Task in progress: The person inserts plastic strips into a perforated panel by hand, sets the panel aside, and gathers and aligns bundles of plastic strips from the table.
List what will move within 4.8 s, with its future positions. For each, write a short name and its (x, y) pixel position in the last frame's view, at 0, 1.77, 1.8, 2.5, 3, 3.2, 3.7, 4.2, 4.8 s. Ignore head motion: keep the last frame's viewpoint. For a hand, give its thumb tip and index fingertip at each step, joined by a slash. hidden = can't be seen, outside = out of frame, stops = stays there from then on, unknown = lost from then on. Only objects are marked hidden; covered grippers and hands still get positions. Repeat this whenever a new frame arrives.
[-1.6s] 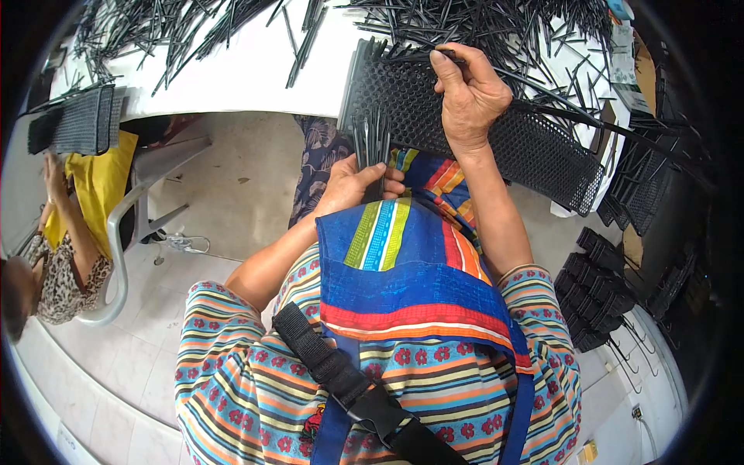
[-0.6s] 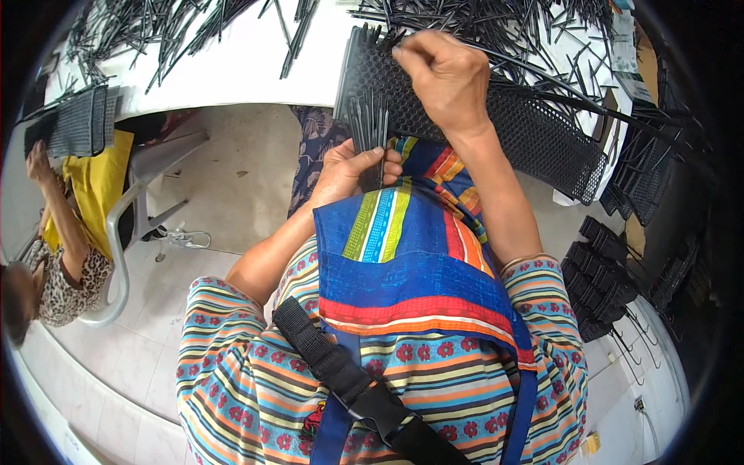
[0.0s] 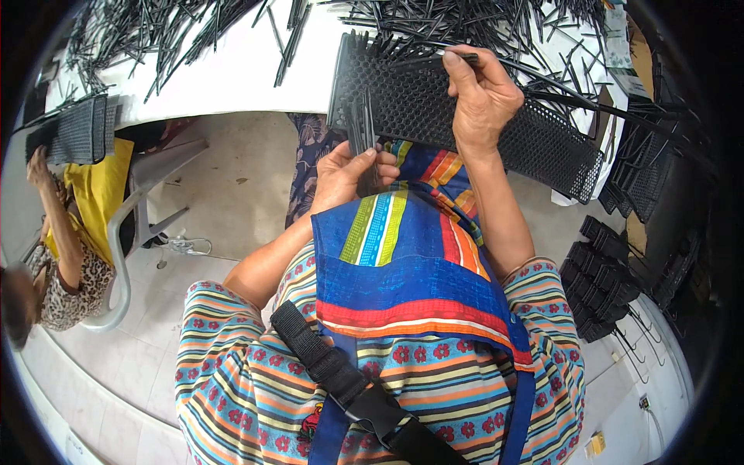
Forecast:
small bundle of black plastic strips: (364, 139) (389, 151) (393, 149) (408, 184) (389, 187) (411, 182) (454, 188) (443, 147) (432, 138)
thin black plastic strip: hidden hidden hidden hidden hidden hidden hidden (483, 166) (547, 105)
left hand: (371, 151)/(379, 148) (394, 171)/(402, 168) (395, 173)/(403, 170) (406, 207)/(413, 199) (394, 203)/(402, 197) (409, 201)/(420, 196) (449, 202)/(453, 199) (448, 161)/(452, 156) (432, 154)/(441, 153)
right hand: (444, 56)/(446, 51) (409, 120)/(410, 120) (406, 128)/(407, 130) (414, 162)/(402, 135) (417, 166)/(409, 164) (422, 169)/(418, 171) (477, 177)/(472, 177) (507, 152)/(503, 151) (548, 104)/(551, 103)

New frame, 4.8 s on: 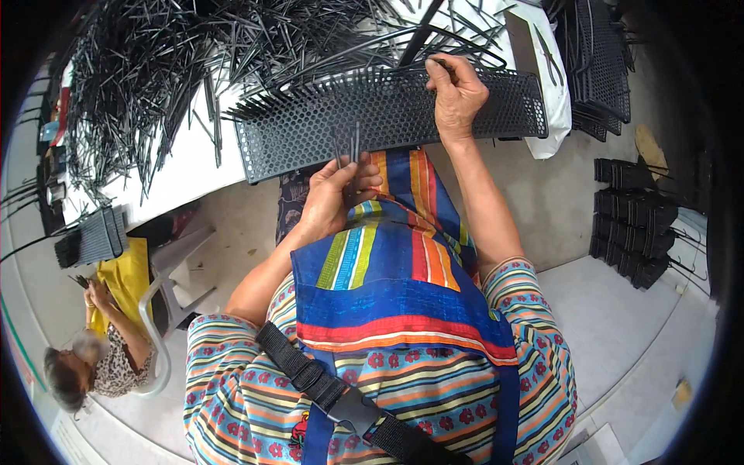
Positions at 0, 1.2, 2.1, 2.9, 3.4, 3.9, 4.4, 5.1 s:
small bundle of black plastic strips: (349, 153) (369, 155) (378, 157) (372, 151) (355, 151) (360, 150) (347, 159) (374, 153)
thin black plastic strip: (428, 64) (396, 64) hidden hidden hidden hidden hidden hidden
thin black plastic strip: hidden hidden hidden (381, 139) (381, 142) (378, 146) (366, 152) (438, 75)
left hand: (354, 166)/(365, 162) (376, 173)/(386, 172) (383, 169)/(394, 169) (377, 165)/(389, 165) (370, 164)/(377, 161) (365, 162)/(376, 163) (359, 172)/(364, 171) (381, 163)/(395, 164)
right hand: (428, 62)/(431, 59) (404, 63)/(405, 56) (387, 126)/(389, 127) (386, 124)/(384, 126) (392, 128)/(390, 132) (387, 132)/(386, 133) (374, 137)/(373, 139) (437, 71)/(441, 69)

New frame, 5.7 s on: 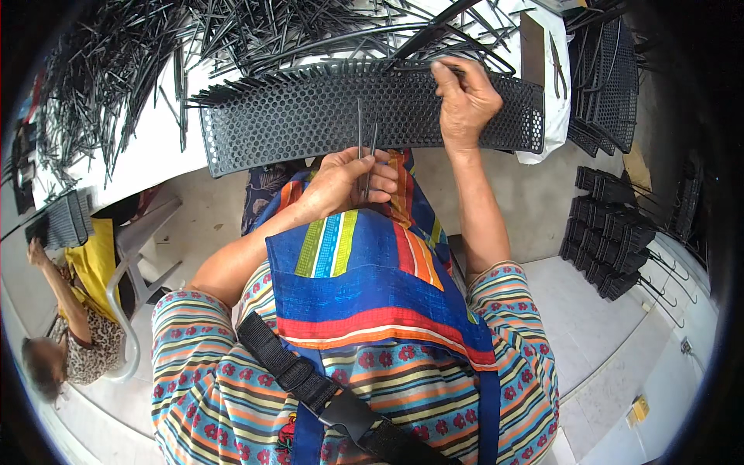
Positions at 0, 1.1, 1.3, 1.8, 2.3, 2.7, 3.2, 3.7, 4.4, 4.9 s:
small bundle of black plastic strips: (365, 142) (401, 136) (470, 84) (469, 69) (444, 60) (444, 63) (427, 62) (444, 58) (434, 58) (420, 55)
left hand: (369, 159)/(384, 156) (397, 159)/(408, 159) (385, 149)/(396, 147) (383, 148)/(397, 149) (385, 151)/(398, 150) stops
right hand: (435, 65)/(440, 64) (396, 113)/(398, 115) (460, 74)/(461, 76) (462, 61)/(466, 61) (438, 55)/(441, 56) (432, 59)/(438, 58) (420, 63)/(426, 61) (440, 54)/(442, 56) (433, 58)/(435, 54) (427, 51)/(432, 52)

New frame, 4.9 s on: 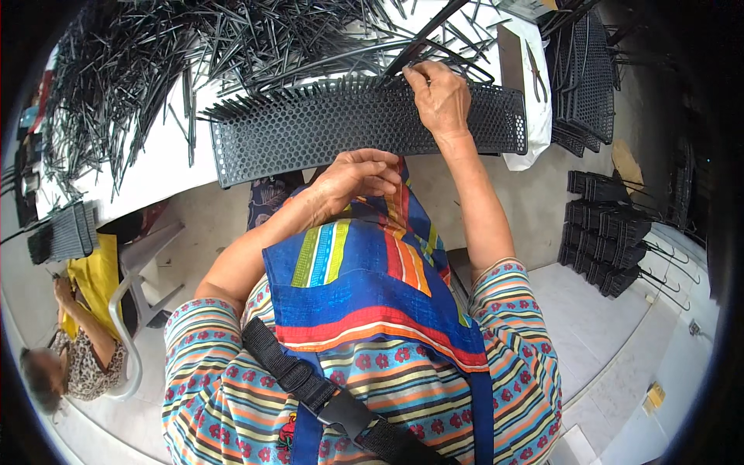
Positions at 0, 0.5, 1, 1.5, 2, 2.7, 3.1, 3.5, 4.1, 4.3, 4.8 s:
black perforated panel with hooked handle: (370, 120) (376, 129) (364, 133) (373, 136) (381, 140) (396, 136) (395, 131) (424, 95) (475, 44) (489, 52) (492, 46)
left hand: (383, 165)/(395, 162) (254, 106)/(268, 84) (261, 56)/(259, 7) (181, 102)/(156, 85) (368, 69)/(400, 15) (251, 57)/(264, 33) (232, 156)/(241, 150) (262, 74)/(262, 74) outside outside (263, 96)/(217, 77)
right hand: (413, 69)/(417, 70) (428, 118)/(432, 116) (435, 125)/(438, 122) (440, 124)/(444, 123) (443, 128)/(446, 126) (443, 122)/(451, 115) (435, 45)/(438, 48) (529, 35)/(522, 59) (560, 17)/(557, 24) (572, 25)/(571, 37) (425, 88)/(434, 60)

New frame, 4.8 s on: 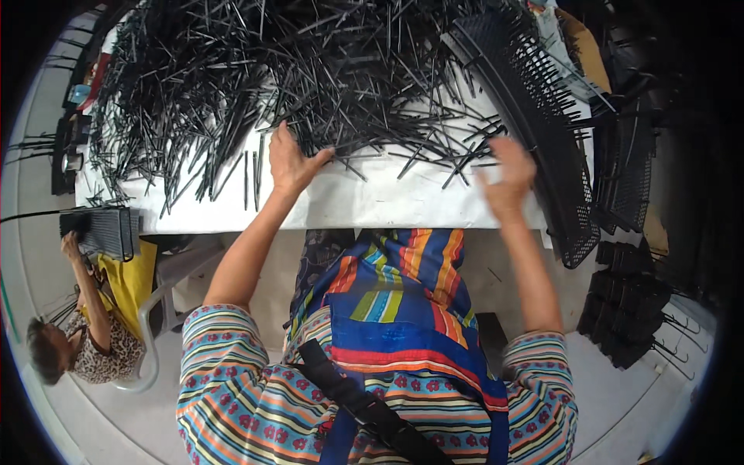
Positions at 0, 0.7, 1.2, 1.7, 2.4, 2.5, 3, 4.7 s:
black perforated panel with hooked handle: (541, 128) (541, 128) (541, 128) (541, 128) (538, 130) (538, 136) (560, 261) (473, 273)
large bundle of black plastic strips: (372, 128) (397, 140) (424, 144) (441, 157) (447, 162) stops
left hand: (328, 152)/(284, 123) (399, 171)/(369, 143) (401, 171)/(422, 148) (404, 157)/(437, 120) (510, 99)/(504, 94) (509, 104)/(504, 100) (554, 252)/(551, 231) (487, 293)/(497, 286)
right hand: (480, 170)/(492, 145) (440, 152)/(449, 144) (426, 172)/(454, 124) (461, 180)/(480, 142) (605, 97)/(595, 115) (608, 111)/(596, 130) (628, 303)/(607, 304) (491, 297)/(488, 297)

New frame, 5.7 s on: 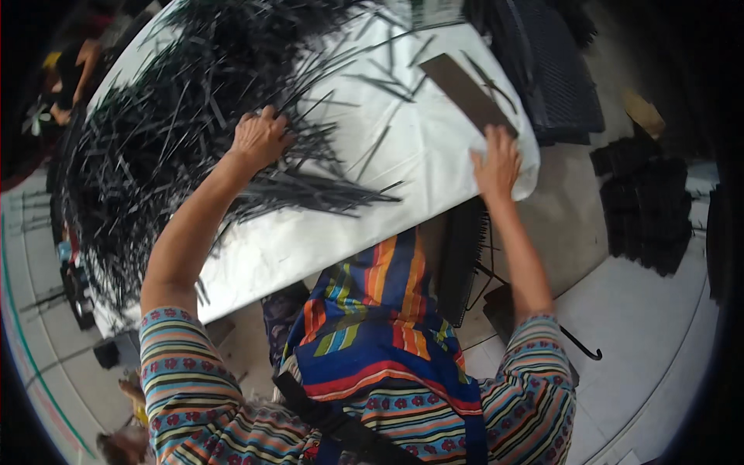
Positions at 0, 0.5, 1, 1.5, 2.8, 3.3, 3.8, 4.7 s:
large bundle of black plastic strips: (320, 192) (309, 188) (322, 180) (366, 159) (341, 156) (354, 146) (352, 141) (328, 106)
left hand: (287, 140)/(279, 122) (271, 221)/(281, 168) (292, 194)/(299, 180) (332, 175)/(344, 118) (310, 179)/(315, 121) (292, 219)/(285, 193) (347, 156)/(351, 155) (353, 118)/(322, 96)
right hand: (477, 154)/(493, 133) (445, 143)/(460, 119) (343, 199)/(337, 163) (388, 176)/(382, 142) (356, 176)/(351, 130) (382, 161)/(354, 128) (379, 155)/(360, 124) (318, 130)/(332, 103)

